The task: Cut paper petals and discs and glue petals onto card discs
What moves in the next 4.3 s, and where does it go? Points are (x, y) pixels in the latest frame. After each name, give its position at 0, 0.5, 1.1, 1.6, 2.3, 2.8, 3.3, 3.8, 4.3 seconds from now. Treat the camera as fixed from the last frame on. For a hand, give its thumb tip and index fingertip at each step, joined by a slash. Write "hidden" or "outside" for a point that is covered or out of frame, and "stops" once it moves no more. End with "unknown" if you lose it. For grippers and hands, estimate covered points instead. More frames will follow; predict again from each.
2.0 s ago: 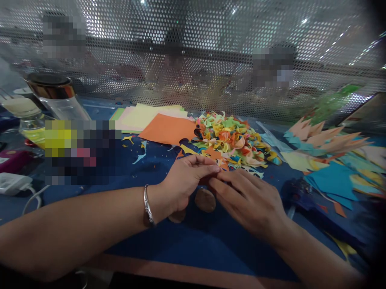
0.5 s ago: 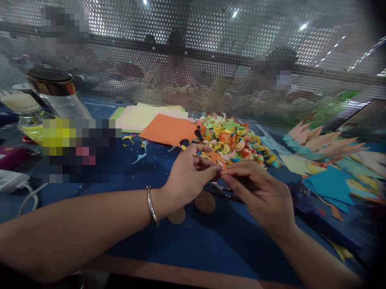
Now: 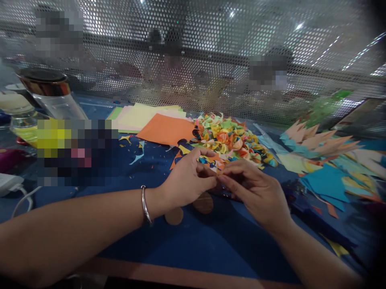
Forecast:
thin dark blue stick: hidden hidden hidden hidden (224, 170) (224, 172) (224, 168) (223, 181) (224, 183)
left hand: (222, 183)/(216, 159) (220, 189)/(221, 162) (223, 190)/(223, 165) (218, 195)/(225, 169) (221, 182)/(213, 166) (212, 163)/(204, 157) (213, 170)/(205, 165) (215, 181)/(210, 174) (216, 184)/(209, 181)
right hand: (221, 176)/(221, 179) (217, 179)/(222, 181) (219, 178)/(225, 180) (219, 179)/(225, 180) (234, 170)/(238, 172) (238, 182)/(238, 184) (236, 173)/(239, 178) (233, 183)/(236, 190) (233, 184)/(234, 191)

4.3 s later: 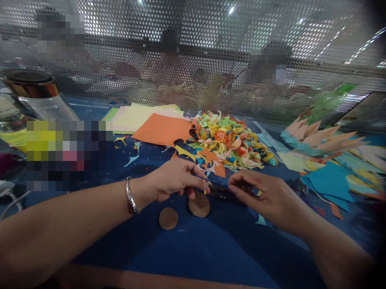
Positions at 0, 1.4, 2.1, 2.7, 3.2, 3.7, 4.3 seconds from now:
left hand: (212, 186)/(204, 183) (210, 186)/(207, 188) (214, 191)/(217, 181) (213, 183)/(213, 177) (212, 188)/(209, 182) (213, 188)/(207, 179) (215, 185)/(209, 177)
right hand: (230, 186)/(231, 193) (229, 191)/(227, 194) (231, 192)/(234, 200) (229, 194)/(232, 199) (226, 197)/(229, 199) (228, 194)/(231, 200) (230, 192)/(233, 199)

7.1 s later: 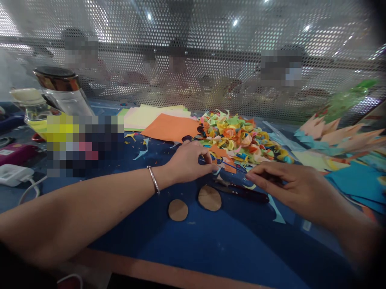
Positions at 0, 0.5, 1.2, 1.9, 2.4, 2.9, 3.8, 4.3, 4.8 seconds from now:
left hand: (214, 169)/(209, 169) (220, 164)/(216, 169) (209, 163)/(210, 162) (210, 157)/(209, 160) (218, 158)/(213, 152) (223, 161)/(217, 155) (224, 164)/(218, 159) (217, 161)/(216, 158) (221, 160)/(217, 159)
right hand: (249, 176)/(251, 183) (246, 178)/(247, 185) (250, 173)/(256, 180) (245, 164)/(249, 171) (223, 153)/(223, 159) (223, 161)/(221, 161) stops

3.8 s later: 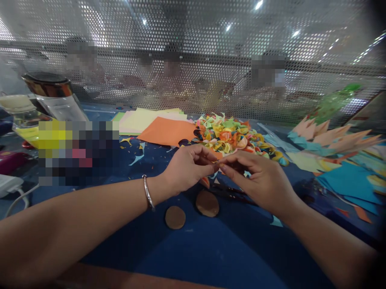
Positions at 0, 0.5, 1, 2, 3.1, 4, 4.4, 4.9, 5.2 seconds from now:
small peach-orange paper petal: (204, 182) (204, 182) (204, 182) (204, 182) (204, 182) (204, 182) (204, 182) (216, 170) (224, 162)
small yellow paper strip: (217, 164) (212, 162) (216, 163) (216, 161) (217, 164) (194, 154) (197, 155) (201, 158) hidden
left hand: (221, 169)/(215, 163) (214, 165)/(213, 163) (218, 165)/(214, 164) (231, 166)/(214, 170) (222, 166)/(215, 169) (201, 163)/(199, 158) (201, 156)/(198, 160) (209, 171)/(212, 170) (225, 169)/(219, 169)
right hand: (222, 166)/(219, 167) (220, 167)/(217, 168) (223, 165)/(218, 166) (224, 165)/(221, 167) (225, 165)/(223, 168) (229, 164)/(226, 164) (227, 165)/(225, 167) (225, 165)/(226, 173) (225, 163)/(225, 172)

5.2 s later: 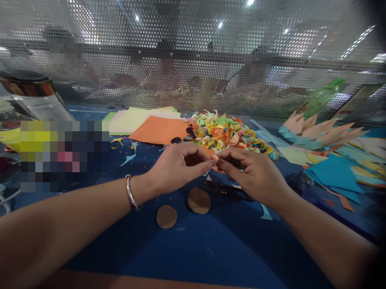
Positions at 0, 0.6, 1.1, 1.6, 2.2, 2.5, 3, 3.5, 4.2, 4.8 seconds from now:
small peach-orange paper petal: (214, 159) (212, 160) (212, 162) (213, 160) (216, 166) (216, 167) (214, 166) (214, 167) (211, 165) (211, 165)
left hand: (215, 166)/(209, 166) (211, 165)/(201, 163) (213, 161)/(206, 162) (210, 160)/(205, 158) (218, 173)/(212, 167) (218, 176)/(210, 166) (215, 174)/(208, 170) (213, 175)/(207, 171) (211, 176)/(203, 168) (207, 172)/(205, 173)
right hand: (215, 160)/(216, 170) (216, 163)/(211, 157) (214, 165)/(213, 168) (220, 164)/(215, 164) (221, 164)/(215, 166) (220, 164)/(213, 161) (221, 165)/(213, 159) (220, 165)/(214, 162) (220, 166)/(216, 167) (217, 167)/(214, 163)

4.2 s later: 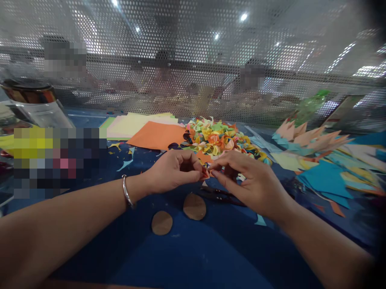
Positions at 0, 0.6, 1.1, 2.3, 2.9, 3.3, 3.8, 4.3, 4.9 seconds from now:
left hand: (205, 181)/(199, 174) (202, 178)/(200, 179) (202, 177)/(199, 177) (208, 174)/(203, 172) (206, 173)/(202, 171) (205, 175)/(202, 170) (200, 172)/(211, 173) (202, 175)/(209, 175) (206, 177)/(207, 180)
right hand: (215, 172)/(211, 173) (212, 173)/(209, 169) (213, 172)/(211, 173) (214, 176)/(212, 178) (214, 176)/(213, 179) (214, 177)/(213, 180) (215, 173)/(215, 177) (216, 172)/(216, 177) (214, 176)/(212, 181)

